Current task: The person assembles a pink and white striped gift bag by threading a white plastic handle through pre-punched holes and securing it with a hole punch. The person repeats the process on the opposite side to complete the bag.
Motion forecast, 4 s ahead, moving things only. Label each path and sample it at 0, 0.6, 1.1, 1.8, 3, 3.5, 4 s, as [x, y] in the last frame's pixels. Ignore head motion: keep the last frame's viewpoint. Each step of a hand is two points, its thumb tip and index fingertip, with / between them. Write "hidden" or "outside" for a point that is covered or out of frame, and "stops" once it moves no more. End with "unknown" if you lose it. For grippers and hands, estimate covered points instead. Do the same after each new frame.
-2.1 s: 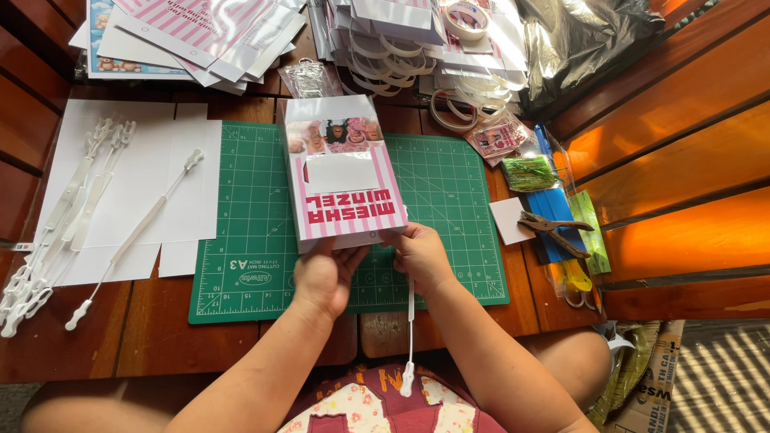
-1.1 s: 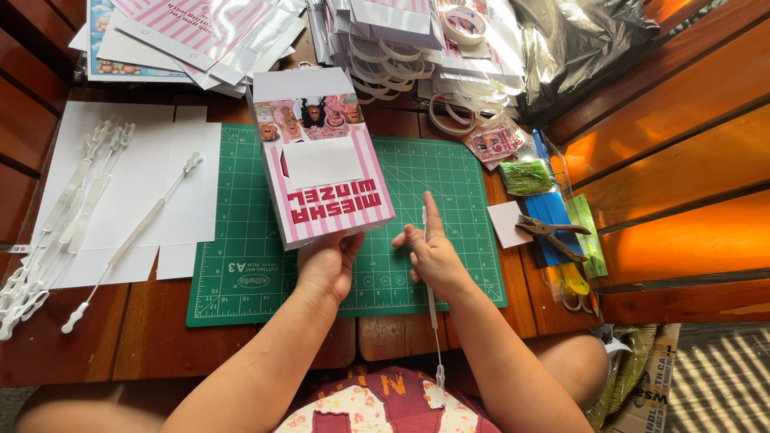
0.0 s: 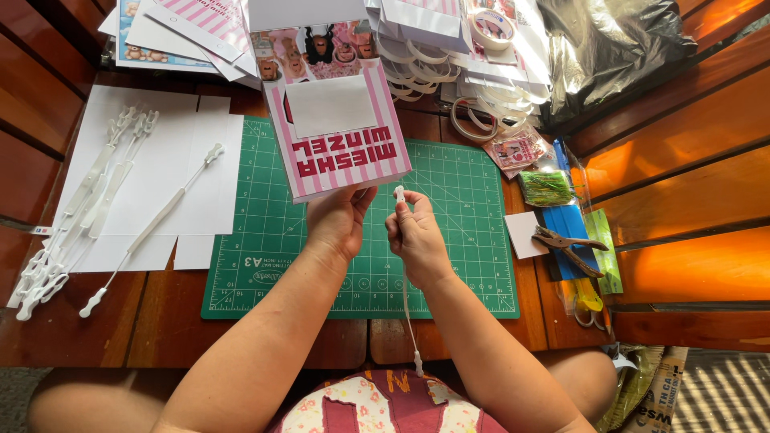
pink and white striped gift bag: [327, 102] [336, 108] [338, 109] [348, 116] [348, 121] [348, 132] [365, 135]
left hand: [360, 167]/[350, 169] [370, 179]/[358, 177] [371, 186]/[357, 181] [379, 195]/[365, 186] [388, 189]/[378, 196] [393, 190]/[378, 201] [343, 195]/[344, 187]
right hand: [402, 202]/[396, 192] [381, 209]/[387, 207] [383, 206]/[389, 207] [385, 201]/[385, 201] [383, 203]/[382, 205] [378, 207]/[379, 207] [401, 205]/[400, 205]

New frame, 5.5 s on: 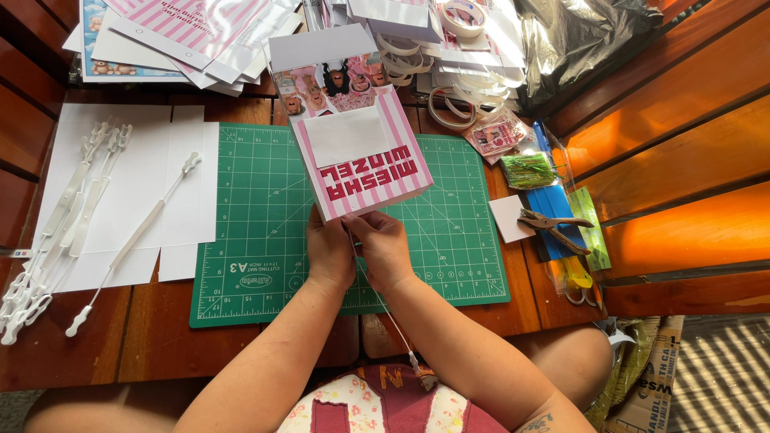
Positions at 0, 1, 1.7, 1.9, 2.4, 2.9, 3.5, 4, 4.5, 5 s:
pink and white striped gift bag: [349, 125] [348, 124] [349, 130] [342, 123] [327, 138] [348, 154] [338, 175] [325, 168] [326, 157] [314, 153]
white plastic handle: [373, 291] [378, 301] [377, 306] [378, 298] [423, 175] [437, 194] [453, 217] stops
metal hole punch pliers: [551, 225] [551, 225] [551, 225] [551, 225] [551, 225] [551, 225] [551, 225] [547, 228] [544, 204] [405, 251]
left hand: [339, 216]/[341, 196] [346, 211]/[342, 194] [343, 205]/[343, 198] [339, 207]/[341, 206] [310, 199]/[317, 190] [327, 212]/[329, 208] [320, 188]/[312, 186] [307, 181]/[301, 177] [312, 173]/[304, 163] [312, 175]/[301, 163]
right hand: [341, 212]/[343, 221] [344, 217]/[344, 225] [327, 232]/[330, 227] [330, 238]/[332, 227] [424, 182]/[424, 170] [403, 165]/[395, 148] [398, 192]/[387, 174] [560, 248]/[554, 214] [537, 212]/[529, 202] [399, 260]/[391, 265]

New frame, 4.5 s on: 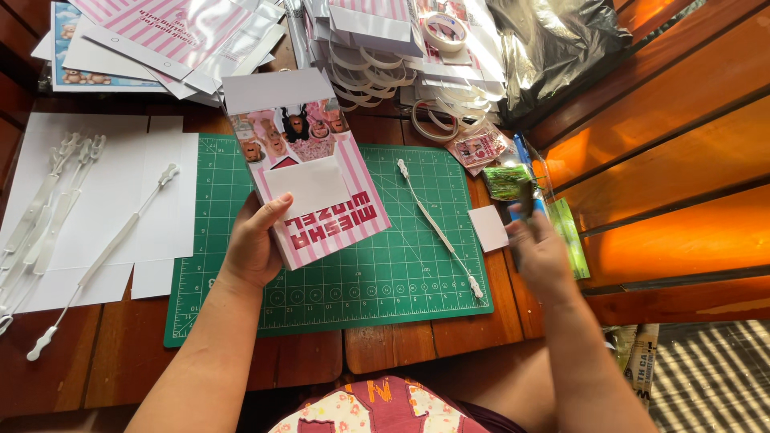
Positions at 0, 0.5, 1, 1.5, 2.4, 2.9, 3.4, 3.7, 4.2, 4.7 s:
pink and white striped gift bag: [307, 168] [295, 164] [296, 158] [299, 160] [302, 160] [308, 175] [335, 191] [344, 189] [343, 177] [332, 186]
metal hole punch pliers: [525, 214] [385, 262] [384, 255] [388, 255] [388, 258] [422, 258] [407, 212] [414, 213] [414, 209] [402, 211]
left hand: [292, 185]/[285, 174] [292, 187]/[282, 175] [301, 195]/[286, 178] [307, 199]/[291, 180] [312, 204]/[296, 183] [293, 194]/[280, 186] [319, 207]/[295, 194] [262, 212]/[230, 199] [364, 249]/[374, 251] [364, 241]/[356, 236]
right hand: [518, 222]/[510, 212] [382, 271]/[374, 276] [383, 263]/[377, 271] [391, 264]/[382, 268] [389, 269]/[382, 278] [426, 282]/[423, 284] [394, 224]/[392, 217] [403, 221]/[399, 215] [398, 217]/[397, 209] [385, 217]/[386, 214]

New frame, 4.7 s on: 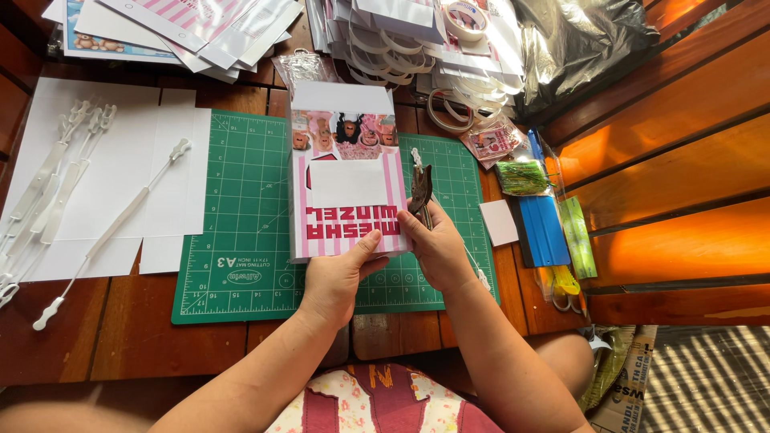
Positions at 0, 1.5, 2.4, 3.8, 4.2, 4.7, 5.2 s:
pink and white striped gift bag: [348, 172] [312, 142] [309, 149] [317, 152] [315, 151] [316, 152] [308, 157]
metal hole punch pliers: [421, 201] [393, 245] [392, 244] [393, 245] [394, 241] [394, 241] [383, 255]
left hand: [378, 230]/[369, 225] [376, 210]/[347, 195] [370, 210]/[344, 198] [377, 223]/[349, 207] [378, 222]/[348, 205] [378, 222]/[348, 204] [365, 210]/[339, 201]
right hand: [400, 207]/[400, 204] [384, 255]/[380, 268] [383, 253]/[386, 272] [388, 253]/[378, 263] [388, 251]/[380, 267] [387, 250]/[382, 270] [375, 269]/[375, 277]

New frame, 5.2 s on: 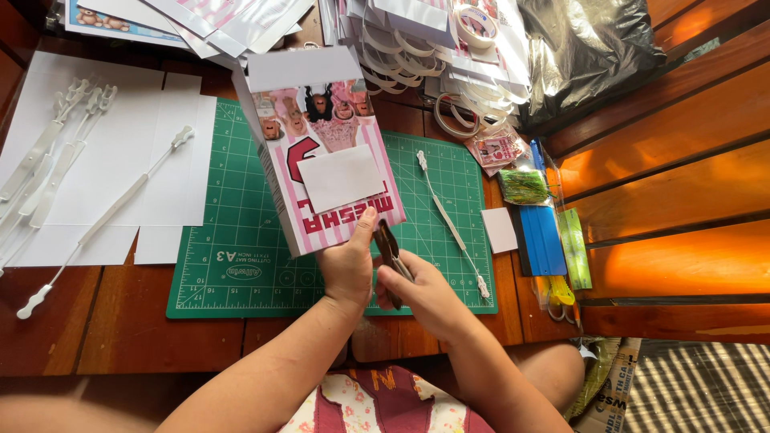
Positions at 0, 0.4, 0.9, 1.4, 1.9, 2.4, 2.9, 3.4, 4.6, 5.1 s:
pink and white striped gift bag: [320, 152] [337, 161] [374, 132] [390, 139] [358, 167] [326, 134] [335, 134] [338, 132] [329, 125] [343, 125]
metal hole punch pliers: [390, 255] [451, 196] [444, 169] [459, 175] [436, 187] [399, 260] [375, 259] [378, 257] [379, 246] [379, 248]
left hand: [375, 209]/[349, 198] [379, 216]/[346, 198] [412, 252]/[405, 245] [335, 210]/[336, 203] [362, 194]/[335, 181] [348, 167]/[313, 156] [358, 176]/[319, 158] [359, 175]/[320, 155] [354, 159]/[315, 144] [368, 172]/[327, 149]
right hand: [381, 269]/[380, 277] [434, 205]/[432, 206] [424, 175]/[421, 170] [442, 182]/[438, 178] [420, 199]/[415, 194] [392, 277]/[384, 277] [368, 270]/[362, 279] [370, 267]/[365, 280] [374, 255]/[366, 263] [371, 263]/[364, 267]

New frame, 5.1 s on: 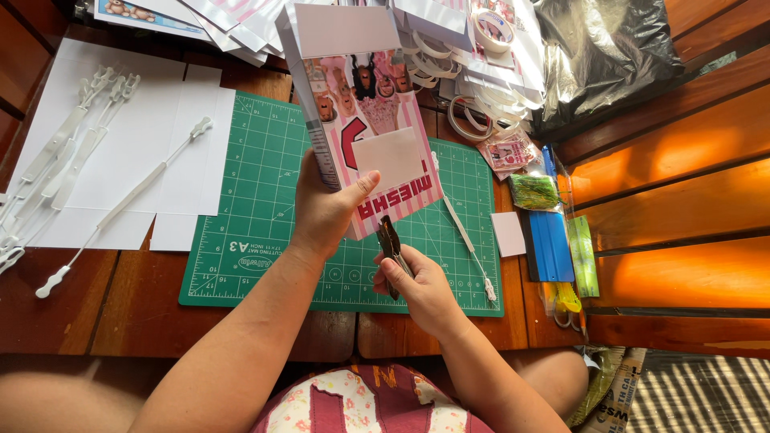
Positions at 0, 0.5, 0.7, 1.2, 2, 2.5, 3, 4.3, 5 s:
pink and white striped gift bag: [361, 123] [370, 128] [368, 129] [370, 131] [352, 138] [350, 161] stops
white plastic handle: [461, 226] [461, 226] [461, 226] [461, 226] [461, 226] [461, 226] [439, 167] [421, 313] [422, 310]
metal hole punch pliers: [391, 247] [393, 250] [395, 250] [397, 251] [476, 226] [479, 196] [488, 205] stops
left hand: [384, 170]/[344, 146] [388, 183]/[353, 155] [389, 185]/[354, 155] [392, 186]/[357, 156] [366, 168]/[326, 156] [341, 186]/[279, 149] [391, 234]/[390, 239] [385, 204]/[381, 209] [391, 204]/[391, 218]
right hand: [382, 261]/[375, 265] [385, 262]/[378, 268] [385, 260]/[378, 272] [388, 262]/[386, 280] [463, 239]/[471, 228] [472, 205]/[483, 189] [428, 166]/[434, 162] [401, 235]/[406, 217] [399, 224]/[401, 217]

